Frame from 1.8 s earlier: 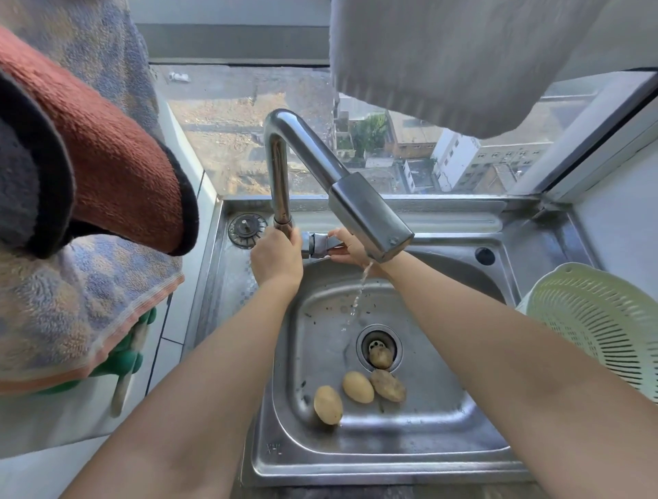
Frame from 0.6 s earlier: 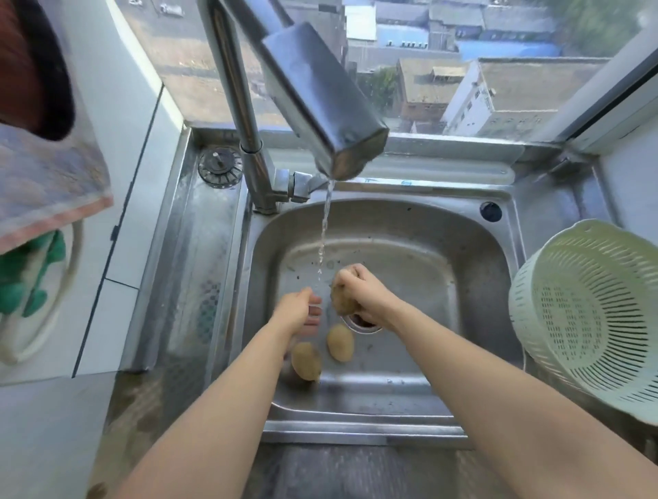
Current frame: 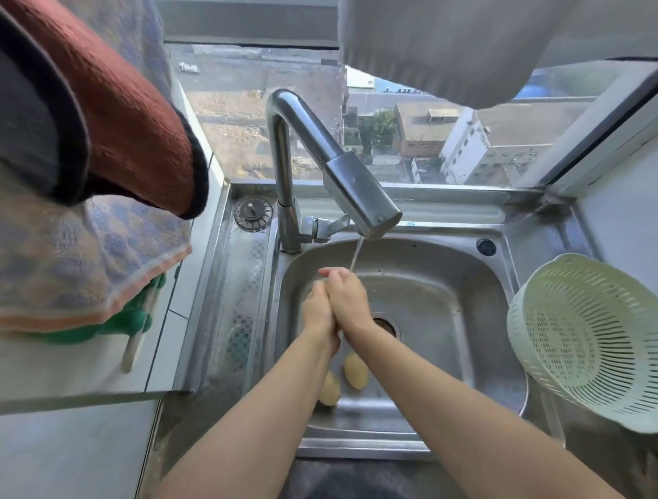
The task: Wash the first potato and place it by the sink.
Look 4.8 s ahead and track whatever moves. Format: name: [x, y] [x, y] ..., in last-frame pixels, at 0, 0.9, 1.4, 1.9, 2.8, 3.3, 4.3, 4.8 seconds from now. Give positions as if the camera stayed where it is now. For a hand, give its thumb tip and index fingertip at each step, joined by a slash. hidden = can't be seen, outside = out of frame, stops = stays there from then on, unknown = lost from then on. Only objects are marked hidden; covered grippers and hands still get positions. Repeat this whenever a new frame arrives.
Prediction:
large oblong potato: [358, 315] [347, 296] [347, 285] [342, 284] [346, 290] [347, 294] [361, 297] [363, 282]
left hand: [327, 280]/[343, 282] [330, 268]/[343, 283] [336, 267]/[339, 288] [318, 281]/[339, 298] [335, 268]/[359, 302] [315, 290]/[343, 302] [339, 282]/[344, 301] [353, 272]/[344, 258]
right hand: [330, 279]/[315, 275] [336, 269]/[334, 272] [347, 265]/[345, 269] [336, 267]/[330, 264] [347, 254]/[333, 273] [328, 279]/[327, 273] [339, 273]/[337, 277] [369, 263]/[335, 277]

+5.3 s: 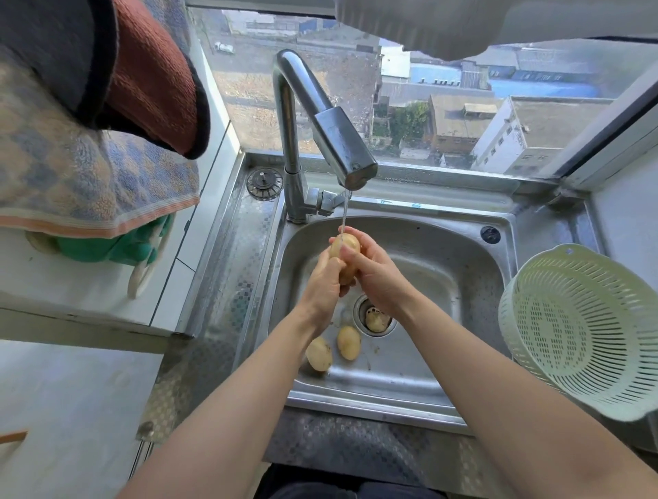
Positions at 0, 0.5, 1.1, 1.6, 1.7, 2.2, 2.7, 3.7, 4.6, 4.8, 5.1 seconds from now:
large oblong potato: [345, 256] [346, 264] [339, 267] [336, 266] [341, 262] [319, 256] [344, 263] [331, 272] [338, 266] [332, 265] [332, 259]
left hand: [346, 259]/[353, 251] [340, 264]/[353, 260] [332, 245]/[339, 249] [315, 234]/[340, 240] [339, 239]/[344, 240] [312, 239]/[327, 244] [329, 244]/[342, 246] [312, 257]/[336, 265] [339, 248]/[347, 275] [315, 255]/[334, 283] [313, 252]/[323, 269]
right hand: [339, 245]/[336, 232] [363, 239]/[353, 233] [346, 244]/[338, 266] [352, 247]/[338, 261] [359, 239]/[340, 258] [324, 229]/[321, 253] [361, 242]/[349, 269] [332, 247]/[321, 252] [350, 237]/[329, 248] [317, 256]/[322, 245] [349, 233]/[328, 240]

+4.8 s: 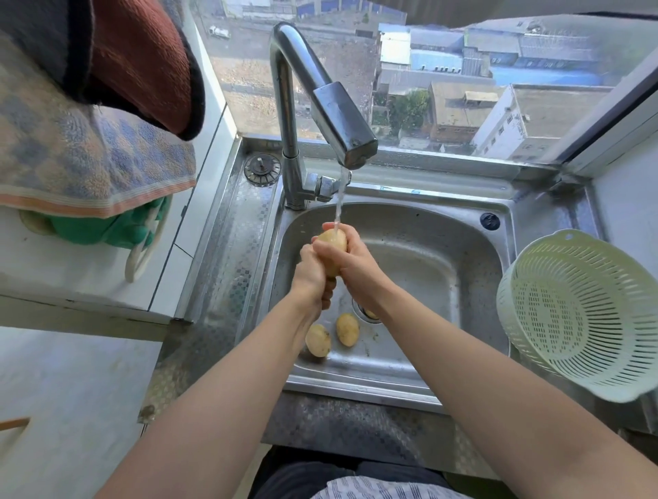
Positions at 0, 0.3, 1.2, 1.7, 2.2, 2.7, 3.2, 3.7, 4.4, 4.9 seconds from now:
large oblong potato: [331, 250] [331, 244] [321, 252] [348, 255] [349, 252] [318, 240] [327, 242] [327, 244] [330, 257] [335, 262]
left hand: [313, 240]/[333, 269] [311, 237]/[322, 255] [293, 237]/[322, 242] [332, 227]/[348, 239] [326, 235]/[348, 268] [299, 238]/[326, 243] [305, 230]/[328, 263] [312, 236]/[338, 257] [304, 237]/[341, 270] [345, 260]/[339, 257]
right hand: [316, 241]/[321, 230] [348, 218]/[327, 226] [331, 222]/[331, 244] [360, 233]/[350, 255] [356, 219]/[346, 234] [309, 226]/[321, 222] [325, 226]/[327, 225] [327, 229]/[327, 223] [330, 236]/[330, 242] [350, 240]/[341, 255]

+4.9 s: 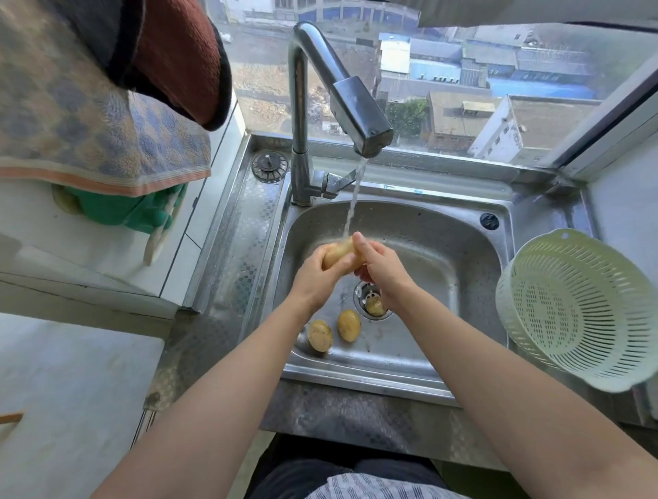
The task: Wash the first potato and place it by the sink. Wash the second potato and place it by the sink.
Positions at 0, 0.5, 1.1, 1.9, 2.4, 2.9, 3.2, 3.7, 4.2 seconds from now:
large oblong potato: [341, 254] [240, 289] [241, 297] stops
smooth oval yellow potato: [349, 325] [349, 325] [349, 325] [332, 264] [342, 247] [343, 244] [343, 243] [330, 244] [342, 249]
left hand: [351, 253]/[345, 250] [250, 285]/[222, 293] [334, 305]/[333, 303] [340, 253]/[345, 264] [339, 229]/[343, 234] [332, 230]/[336, 244] [327, 243]/[339, 263] [311, 240]/[330, 252] [342, 233]/[344, 262]
right hand: [356, 234]/[346, 249] [312, 278]/[303, 282] [349, 289]/[342, 293] [339, 251]/[336, 263] [351, 233]/[338, 254] [358, 228]/[351, 248] [329, 234]/[331, 241] [332, 235]/[320, 229] [356, 230]/[343, 234]

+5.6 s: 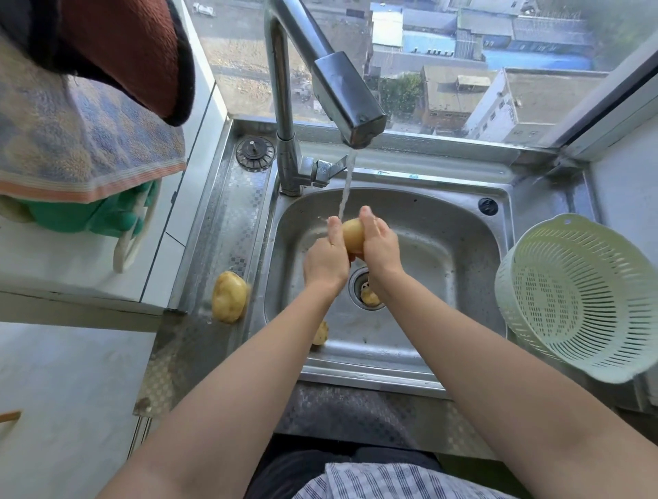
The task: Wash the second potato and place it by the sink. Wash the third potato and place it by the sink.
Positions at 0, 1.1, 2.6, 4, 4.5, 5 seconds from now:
smooth oval yellow potato: [353, 236] [300, 259] [200, 341] stops
small brownish potato: [370, 295] hidden [369, 295] hidden [331, 252] [335, 252]
left hand: [332, 213]/[349, 250] [321, 263]/[289, 253] [328, 287]/[328, 293] [320, 237]/[335, 251] [325, 235]/[322, 248] [325, 240]/[333, 249]
right hand: [363, 208]/[353, 224] [314, 238]/[300, 250] [366, 293]/[366, 280] [329, 241]/[324, 246] [328, 235]/[324, 233] [331, 241]/[319, 245]

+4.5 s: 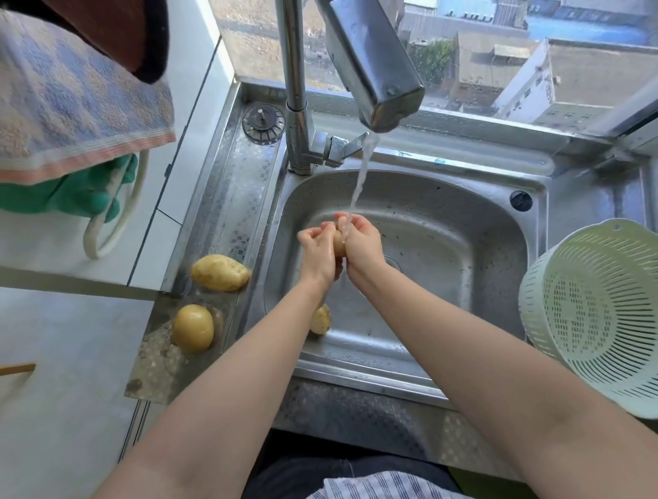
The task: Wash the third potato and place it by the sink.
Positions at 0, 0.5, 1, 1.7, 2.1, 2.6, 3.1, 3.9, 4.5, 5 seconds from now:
left hand: [334, 223]/[330, 236] [333, 229]/[342, 238] [320, 229]/[330, 241] [324, 240]/[351, 247] [335, 224]/[345, 253] [321, 221]/[349, 256] [317, 220]/[334, 260] [328, 228]/[359, 246] [334, 241]/[361, 244] [321, 233]/[349, 249]
right hand: [337, 222]/[333, 220] [340, 229]/[327, 233] [336, 229]/[327, 226] [349, 222]/[332, 224] [335, 225]/[321, 235] [328, 230]/[325, 216] [350, 231]/[335, 222] [344, 219]/[335, 230] [333, 234]/[335, 230] [332, 235]/[329, 228]

